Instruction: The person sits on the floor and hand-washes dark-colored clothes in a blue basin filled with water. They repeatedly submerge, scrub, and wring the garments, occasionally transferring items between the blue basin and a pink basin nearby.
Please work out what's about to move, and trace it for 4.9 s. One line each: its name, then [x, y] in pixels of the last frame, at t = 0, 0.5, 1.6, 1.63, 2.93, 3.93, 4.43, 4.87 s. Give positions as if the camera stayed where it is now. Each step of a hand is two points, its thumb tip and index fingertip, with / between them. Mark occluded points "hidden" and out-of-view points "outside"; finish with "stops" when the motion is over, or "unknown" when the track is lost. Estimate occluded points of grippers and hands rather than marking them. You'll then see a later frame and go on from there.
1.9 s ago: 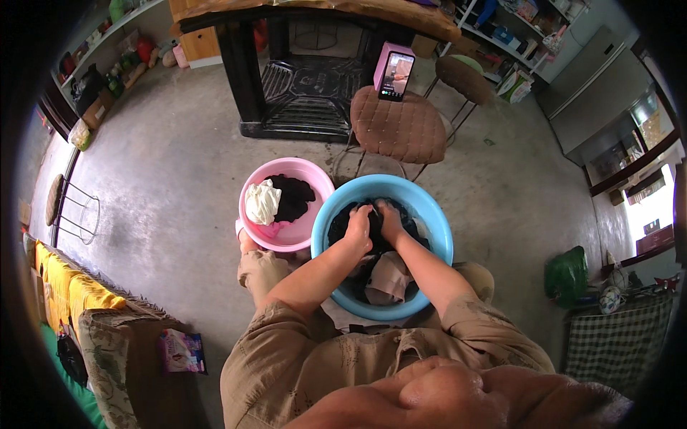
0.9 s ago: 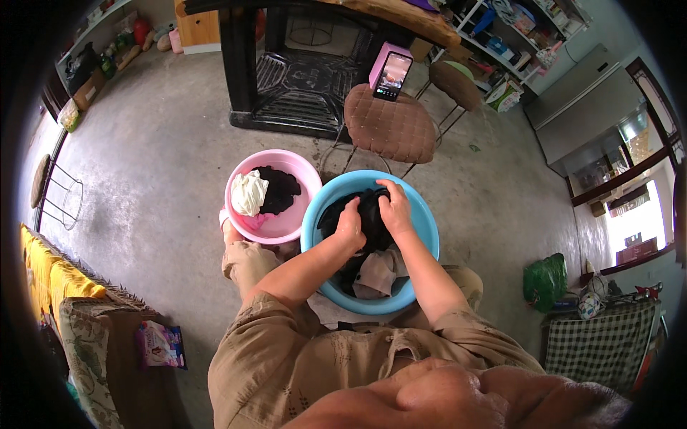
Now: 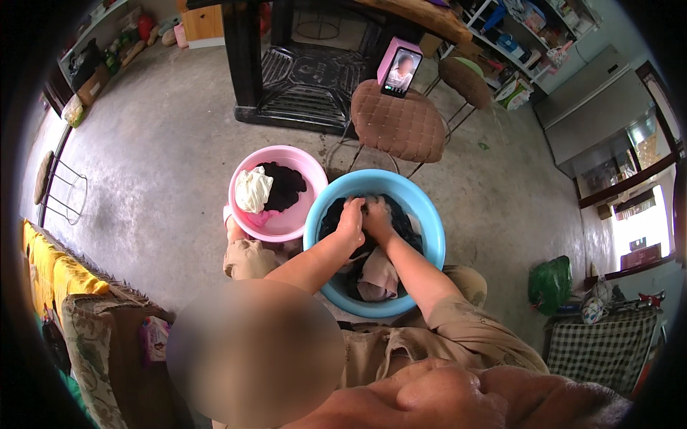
right hand: [361, 211]/[367, 201] [358, 221]/[364, 219] [372, 204]/[374, 203] [370, 203]/[373, 202] [364, 205]/[371, 202] [351, 221]/[356, 223] [367, 195]/[371, 200] [362, 203]/[365, 203]

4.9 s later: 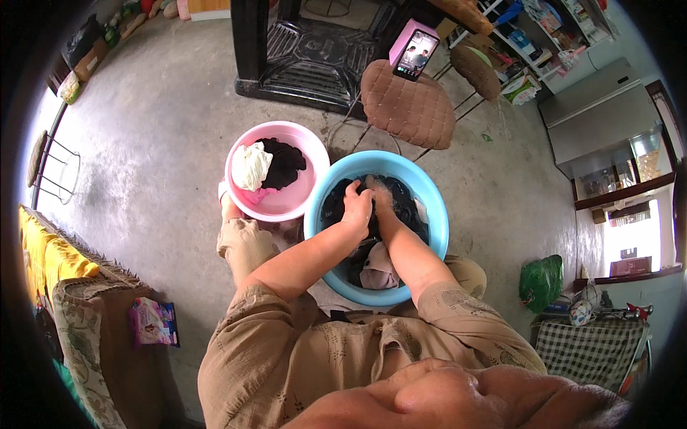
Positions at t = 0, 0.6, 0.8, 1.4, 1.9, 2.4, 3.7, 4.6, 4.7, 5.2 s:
left hand: [370, 189]/[359, 183] [373, 183]/[379, 194] [367, 186]/[376, 190] [365, 182]/[359, 175] [371, 191]/[363, 172] [361, 188]/[357, 175] [362, 203]/[350, 185] [368, 182]/[362, 181] [368, 182]/[364, 183] [367, 240]/[364, 209]
right hand: [367, 185]/[370, 185] [361, 207]/[365, 205] [359, 192]/[361, 190] [364, 213]/[367, 189] [357, 199]/[357, 192] [360, 186]/[360, 183] [374, 202]/[375, 190] [381, 187]/[382, 175] [388, 189]/[387, 177] [378, 232]/[371, 209]

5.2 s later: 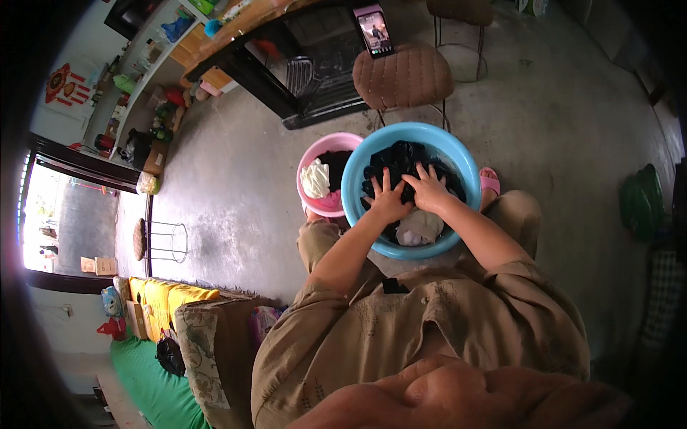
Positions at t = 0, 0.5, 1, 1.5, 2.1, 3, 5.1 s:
wet black garment: [405, 177] [407, 176] [404, 173] [403, 172] [398, 173] [404, 173] [397, 191]
left hand: [411, 205]/[401, 180] [416, 194]/[410, 185] [424, 196]/[413, 174] [396, 169]/[412, 172] [384, 171]/[392, 169] [401, 206]/[403, 194] [330, 310]/[325, 305]
right hand: [419, 195]/[406, 177] [415, 188]/[411, 177] [418, 173]/[412, 162] [411, 172]/[407, 166] [401, 169]/[398, 162] [425, 194]/[421, 187] [560, 204]/[550, 195]

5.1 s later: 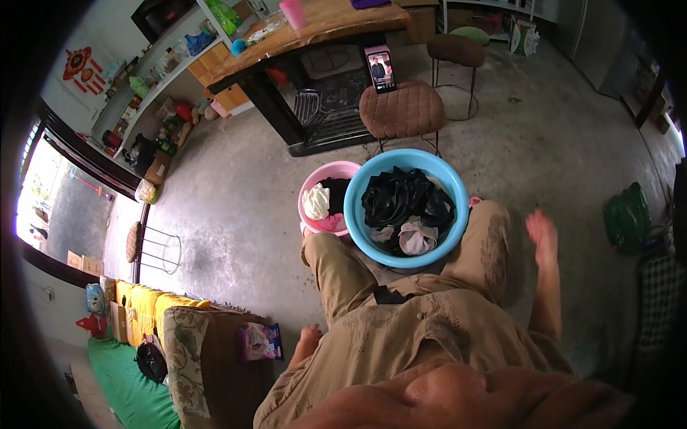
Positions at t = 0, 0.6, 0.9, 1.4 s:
left hand: [324, 328]/[319, 323] [325, 345]/[321, 340] stops
right hand: [546, 218]/[537, 212] [563, 249]/[388, 302] [592, 236]/[404, 278] [602, 282]/[392, 301]

